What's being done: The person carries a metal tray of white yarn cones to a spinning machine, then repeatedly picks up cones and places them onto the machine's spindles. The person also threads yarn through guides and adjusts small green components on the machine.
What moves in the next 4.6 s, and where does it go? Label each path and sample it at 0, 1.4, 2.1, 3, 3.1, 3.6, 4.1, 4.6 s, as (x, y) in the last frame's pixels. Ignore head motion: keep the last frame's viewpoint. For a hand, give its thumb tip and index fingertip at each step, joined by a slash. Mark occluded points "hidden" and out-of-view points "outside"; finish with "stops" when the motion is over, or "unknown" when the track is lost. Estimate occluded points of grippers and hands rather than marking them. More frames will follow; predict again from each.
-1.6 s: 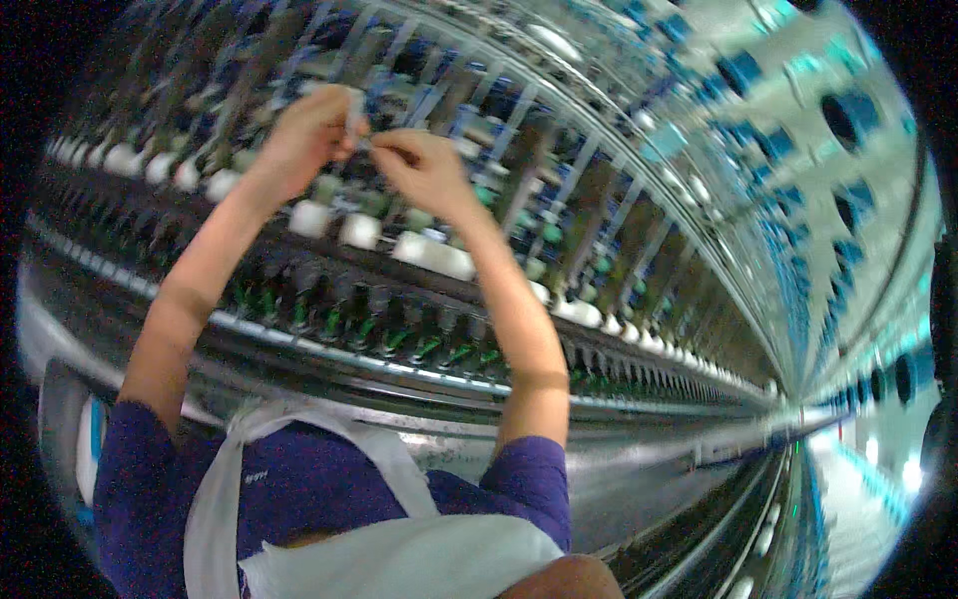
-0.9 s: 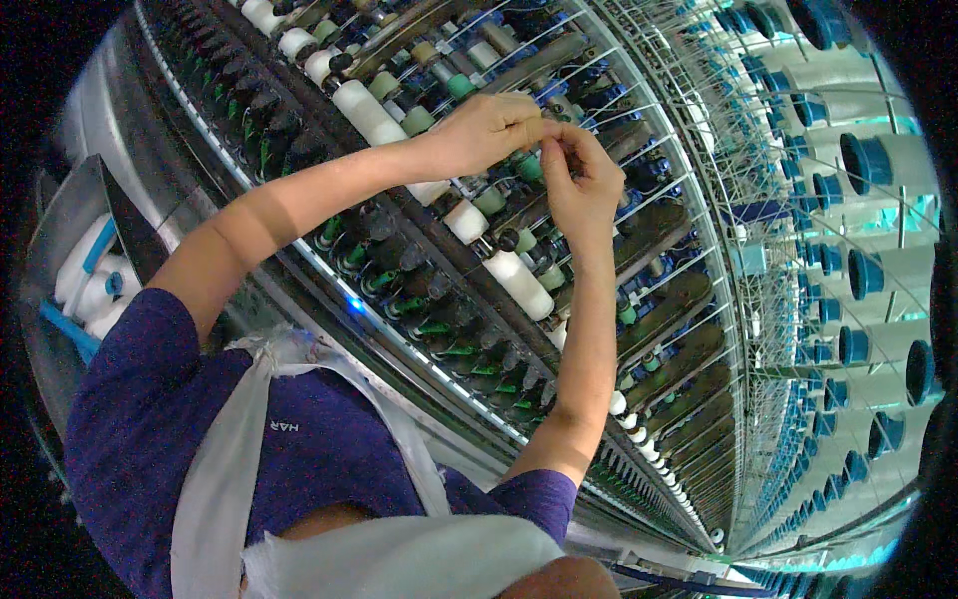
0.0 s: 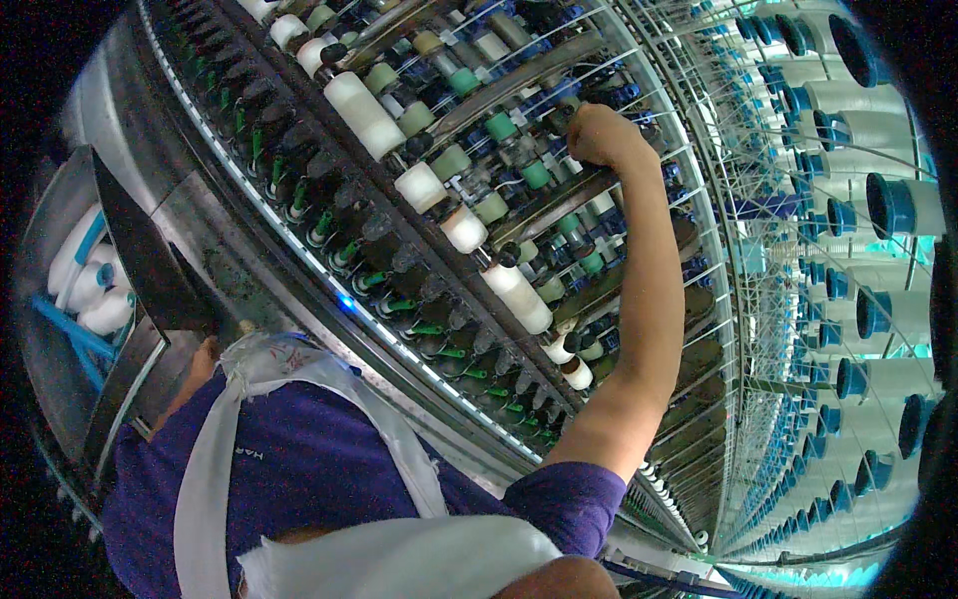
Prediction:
metal cart bin: (102, 299) (102, 299) (93, 330) (84, 322) (82, 329) (83, 342) (72, 335) (65, 331)
left hand: (213, 348)/(216, 340) (214, 357)/(213, 350) (224, 366)/(221, 360) (140, 406)/(124, 378) (140, 410)/(117, 379) (146, 415)/(118, 381) (130, 422)/(111, 386) (119, 402)/(94, 367)
right hand: (583, 143)/(582, 139) (585, 143)/(588, 142) (578, 156)/(581, 138) (506, 138)/(509, 128) (508, 141)/(514, 131) (385, 154)/(388, 124) (116, 285)/(109, 265) (76, 295)/(88, 289)

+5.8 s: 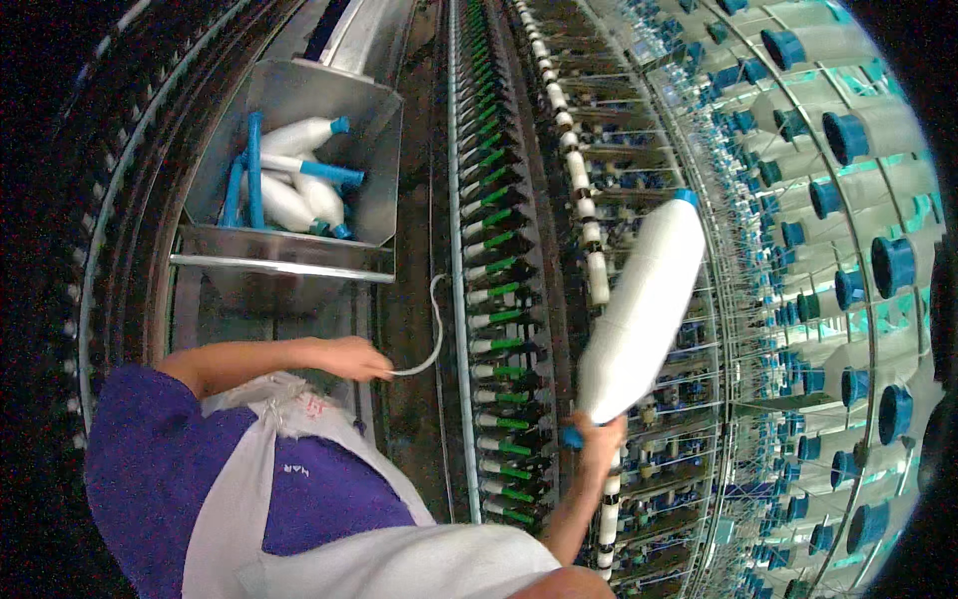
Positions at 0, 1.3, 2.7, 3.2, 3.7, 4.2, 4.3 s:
metal cart bin: (292, 187) (296, 183) (309, 201) stops
white yarn cone on blue tube: (644, 311) (640, 285) stops
white yarn cone on blue tube: hidden (276, 275) (273, 16) (138, 86) (78, 125) hidden hidden
white yarn strand: hidden hidden hidden hidden hidden (54, 284) (86, 280)
left hand: (376, 374)/(377, 376) (247, 293)/(274, 263) (275, 134)/(207, 70) (96, 153)/(135, 95) (49, 225)/(60, 182) unknown
right hand: (577, 413)/(601, 395) (315, 252)/(306, 239) unknown

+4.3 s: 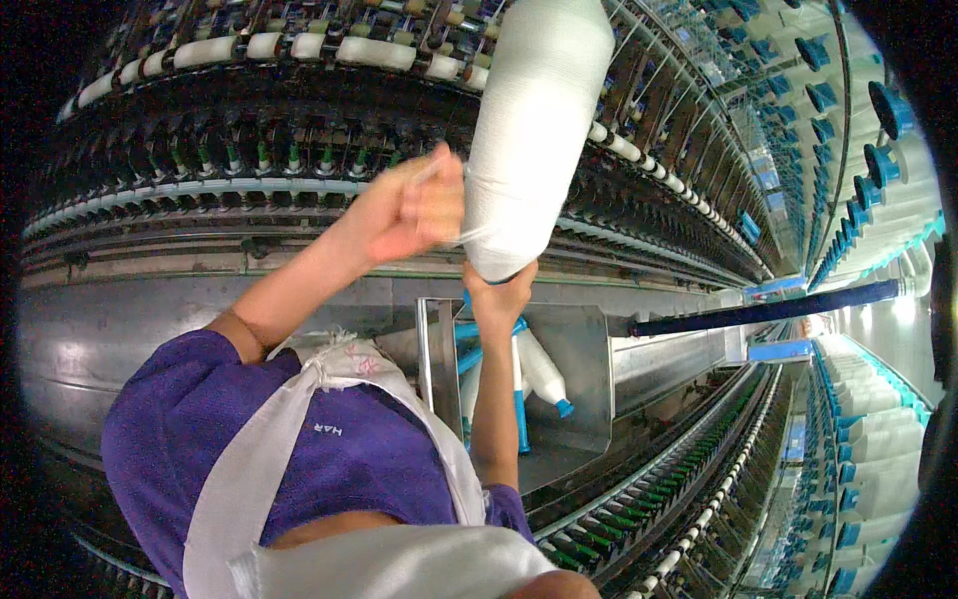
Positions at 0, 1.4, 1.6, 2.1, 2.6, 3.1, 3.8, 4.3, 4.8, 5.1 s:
metal cart bin: (521, 389) (521, 389) (521, 389) (521, 389) (521, 389) (521, 389) (521, 389) (521, 389) (521, 389) (568, 359)
white yarn cone on blue tube: (534, 135) (590, 302) (577, 308) (642, 338) (659, 356) (619, 340) (520, 193) (455, 2) (409, 18) (464, 44)
white yarn strand: (461, 237) (485, 236) (456, 233) (395, 226) (320, 248) (257, 330) (381, 309) (301, 292) hidden hidden
left hand: (437, 152)/(431, 184) outside unknown
right hand: (466, 261)/(527, 241) (588, 413)/(596, 423) (589, 420)/(602, 430) (544, 411)/(572, 409) (570, 425)/(596, 422) (535, 454)/(521, 408) (449, 372)/(447, 335) (530, 74)/(558, 48) (540, 72)/(565, 41) (470, 383)/(517, 346)

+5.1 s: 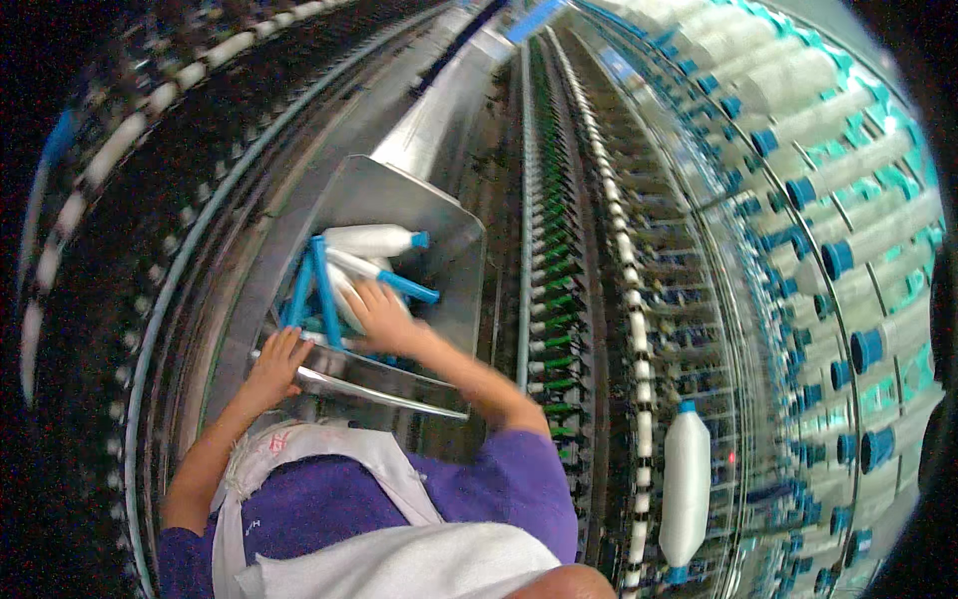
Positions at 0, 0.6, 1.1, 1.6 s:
metal cart bin: (379, 285) (412, 259) (421, 192) (437, 145)
left hand: (295, 389)/(307, 344) (309, 361)/(328, 341) (327, 262)/(363, 231) (394, 204)/(423, 179)
right hand: (354, 354)/(339, 290) (425, 394)/(427, 359) (437, 299)/(442, 262) (452, 238)/(464, 209)

